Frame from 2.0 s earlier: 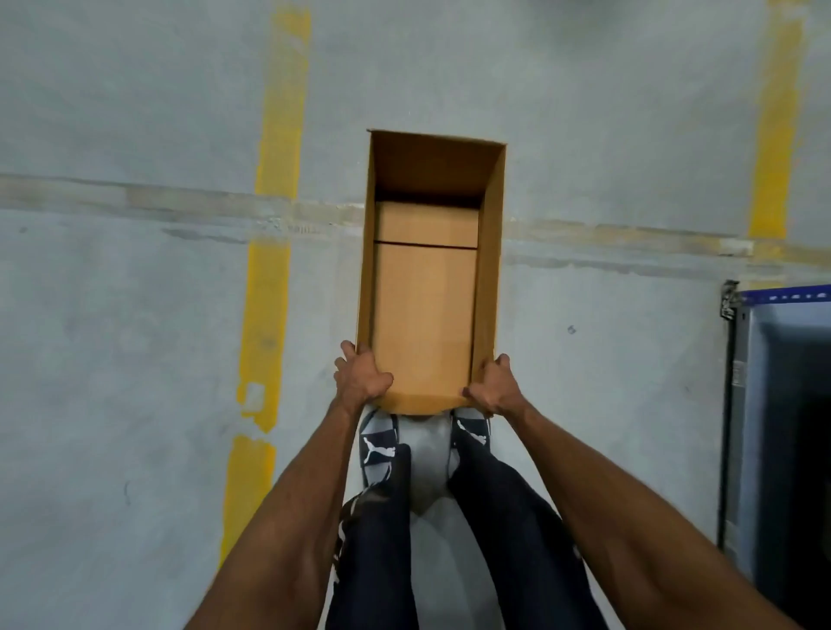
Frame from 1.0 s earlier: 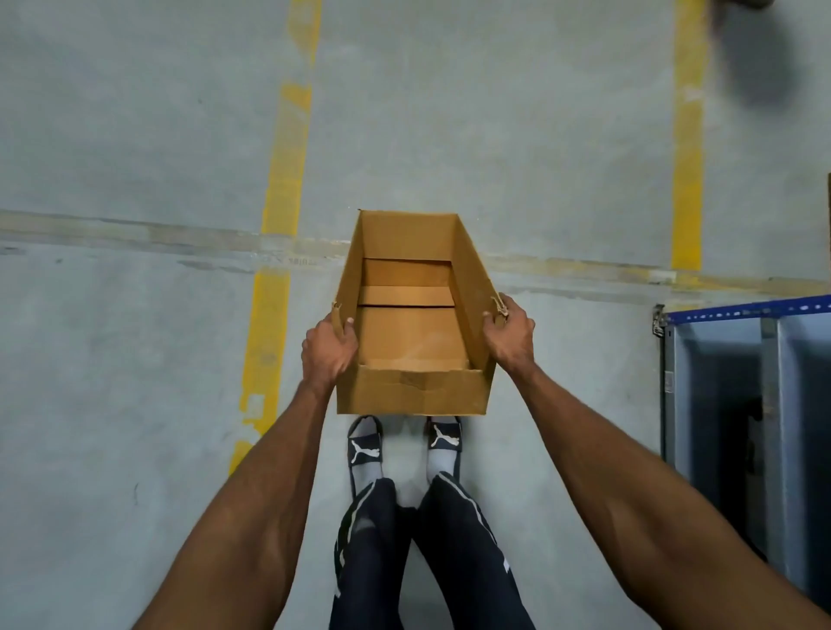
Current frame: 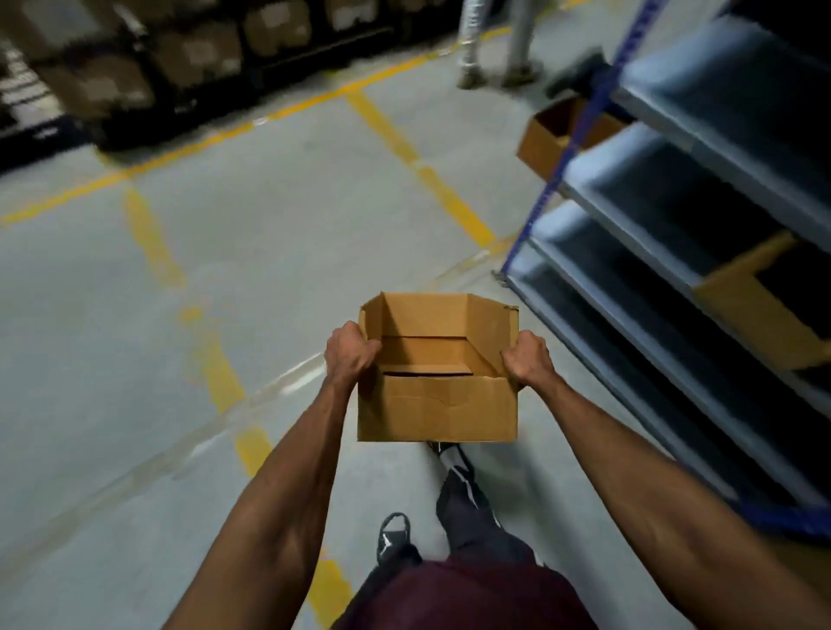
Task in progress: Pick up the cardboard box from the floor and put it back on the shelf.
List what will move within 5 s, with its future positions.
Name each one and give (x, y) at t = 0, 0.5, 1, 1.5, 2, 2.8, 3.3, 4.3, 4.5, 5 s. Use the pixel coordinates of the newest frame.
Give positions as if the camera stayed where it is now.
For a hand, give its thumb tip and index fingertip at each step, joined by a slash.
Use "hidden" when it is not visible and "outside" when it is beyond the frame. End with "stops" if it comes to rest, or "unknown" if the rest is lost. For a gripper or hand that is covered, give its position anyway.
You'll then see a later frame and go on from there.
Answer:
open-front cardboard box: (438, 368) (677, 466) outside outside outside outside outside outside outside outside
left hand: (371, 345)/(361, 346) (603, 398)/(586, 398) outside outside outside outside outside outside outside outside
right hand: (510, 349)/(512, 354) (792, 520)/(783, 529) outside outside outside outside outside outside outside outside

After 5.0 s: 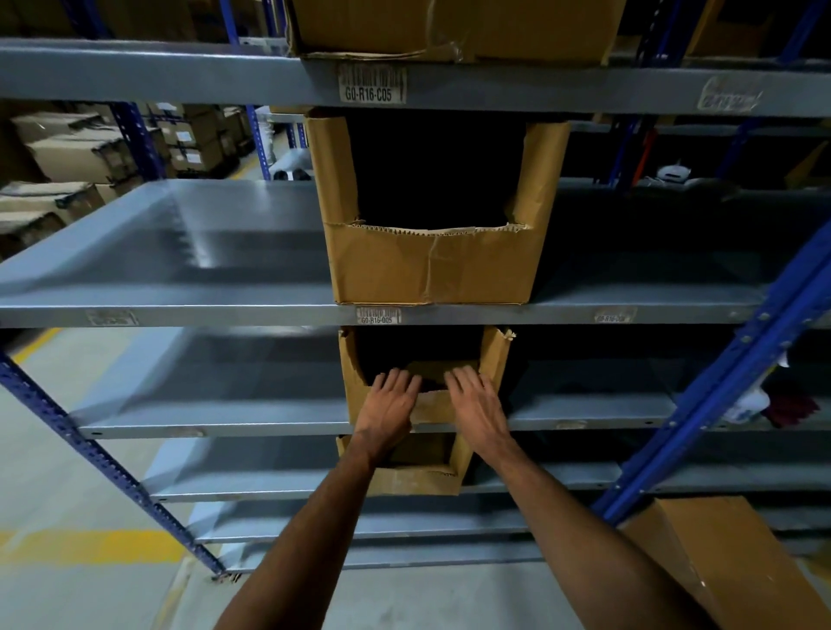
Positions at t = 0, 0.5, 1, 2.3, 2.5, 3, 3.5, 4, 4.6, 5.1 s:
open-front cardboard box: (415, 465) (409, 464) (415, 481) (420, 520) (421, 550) outside outside outside outside outside
left hand: (407, 419)/(415, 377) (386, 490)/(396, 472) (386, 534)/(396, 518) (340, 542)/(332, 526) (334, 608)/(326, 591) outside outside outside unknown
right hand: (463, 409)/(451, 378) (423, 490)/(429, 477) (434, 539)/(444, 521) (494, 539)/(502, 534) (512, 597)/(518, 589) outside outside outside outside outside

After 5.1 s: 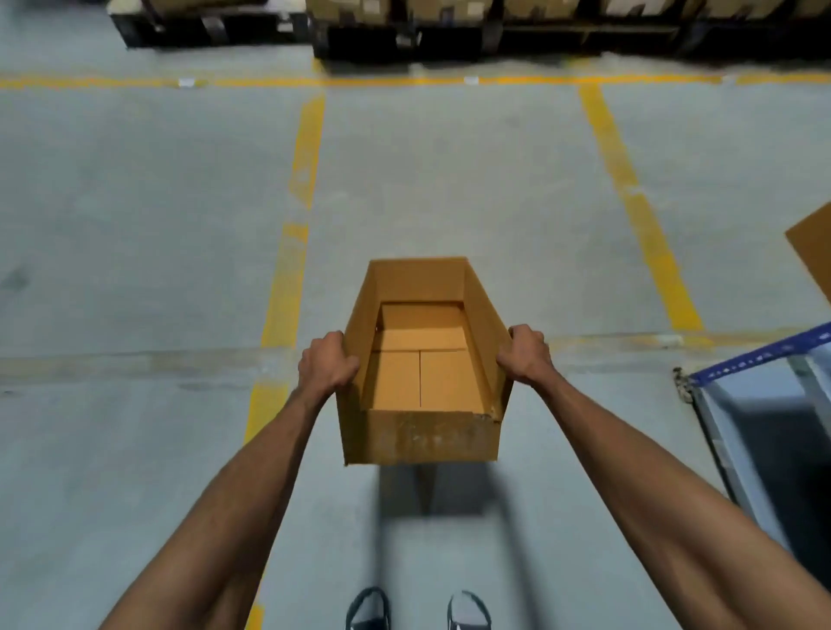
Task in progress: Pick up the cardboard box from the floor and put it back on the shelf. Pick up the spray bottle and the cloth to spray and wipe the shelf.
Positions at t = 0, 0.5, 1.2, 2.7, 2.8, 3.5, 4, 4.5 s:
open-front cardboard box: (422, 364) (421, 390) (436, 457) hidden hidden hidden hidden hidden
left hand: (350, 362)/(342, 354) (356, 434)/(346, 425) outside unknown
right hand: (497, 350)/(507, 350) (496, 418)/(504, 416) outside unknown

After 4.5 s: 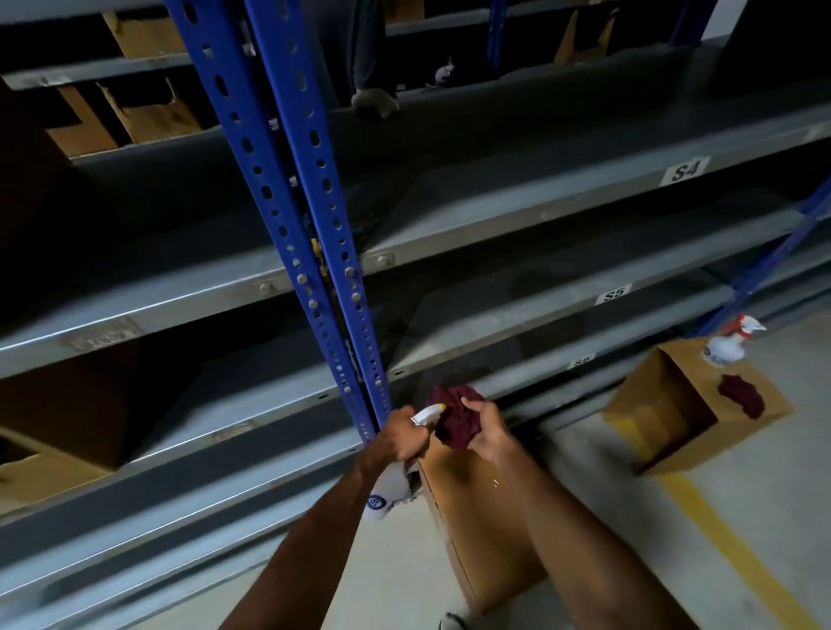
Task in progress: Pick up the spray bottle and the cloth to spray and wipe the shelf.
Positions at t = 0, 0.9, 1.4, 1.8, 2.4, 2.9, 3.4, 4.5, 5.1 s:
white spray bottle with yellow nozzle: (395, 468) (281, 513) outside outside outside outside outside outside (403, 373)
maroon cloth: (457, 416) (373, 422) (267, 506) (161, 567) (97, 620) (99, 618) (120, 602) (253, 536) (452, 357)
left hand: (432, 424)/(426, 438) (315, 486)/(316, 467) (194, 577)/(210, 564) outside outside outside outside (207, 593)/(208, 563) (409, 339)/(401, 329)
right hand: (452, 402)/(451, 402) (367, 409)/(366, 413) (268, 483)/(264, 487) (213, 537)/(179, 544) (158, 579)/(112, 598) (118, 601)/(104, 596) (131, 566)/(132, 578) (262, 534)/(259, 500) (444, 359)/(445, 345)

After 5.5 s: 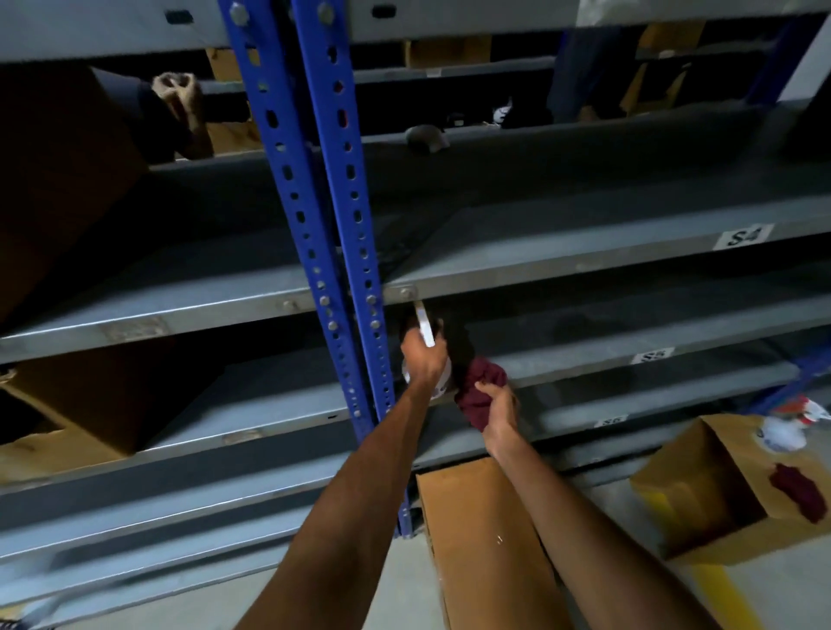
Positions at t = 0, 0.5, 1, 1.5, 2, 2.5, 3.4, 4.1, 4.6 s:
maroon cloth: (479, 391) (457, 387) (428, 444) (238, 495) (41, 564) (146, 519) (210, 488) (362, 479) (350, 428)
left hand: (441, 322)/(432, 327) (430, 388)/(417, 366) (394, 441)/(390, 405) (221, 481)/(229, 469) (12, 558)/(17, 567) (133, 525)/(134, 506) (195, 531)/(188, 483) (316, 462)/(313, 441) (309, 421)/(315, 410)
right hand: (471, 388)/(478, 379) (442, 389)/(449, 379) (420, 443)/(416, 436) (234, 495)/(240, 475) (21, 575)/(49, 555) (141, 519)/(158, 506) (192, 496)/(233, 468) (351, 477)/(365, 468) (348, 434)/(353, 423)

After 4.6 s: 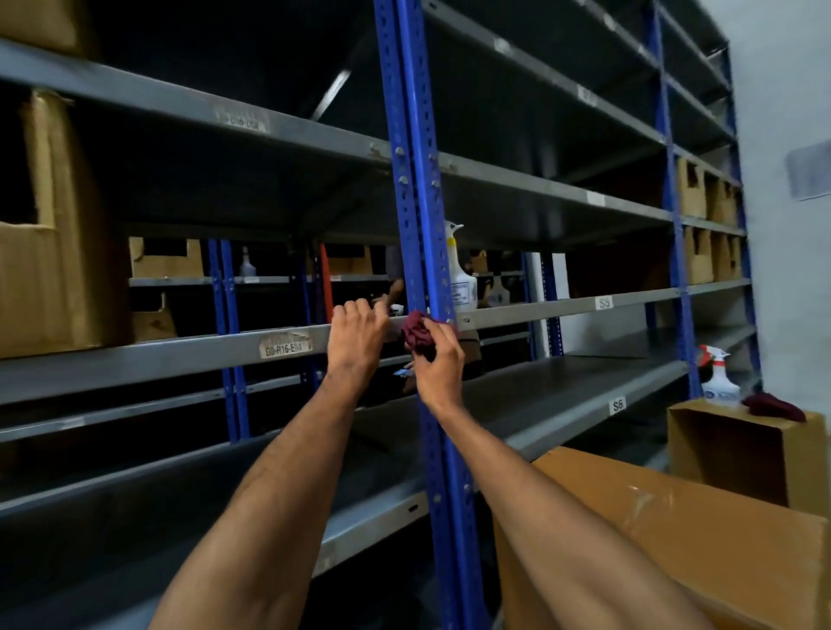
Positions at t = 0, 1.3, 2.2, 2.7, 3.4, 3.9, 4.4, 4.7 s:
maroon cloth: (419, 334) (432, 403) (437, 436) (420, 344) (421, 387) (420, 505) (373, 544) (392, 528)
left hand: (369, 332)/(376, 313) (368, 335)/(374, 318) (365, 336)/(369, 321) (369, 331)/(374, 322) (366, 338)/(373, 320) (380, 368)/(378, 317) (285, 601)/(318, 522) (285, 598)/(316, 523)
right hand: (416, 351)/(424, 321) (432, 420)/(427, 388) (445, 456)/(436, 420) (418, 365)/(416, 325) (407, 409)/(415, 375) (406, 535)/(412, 493) (368, 579)/(372, 529) (362, 538)/(386, 512)

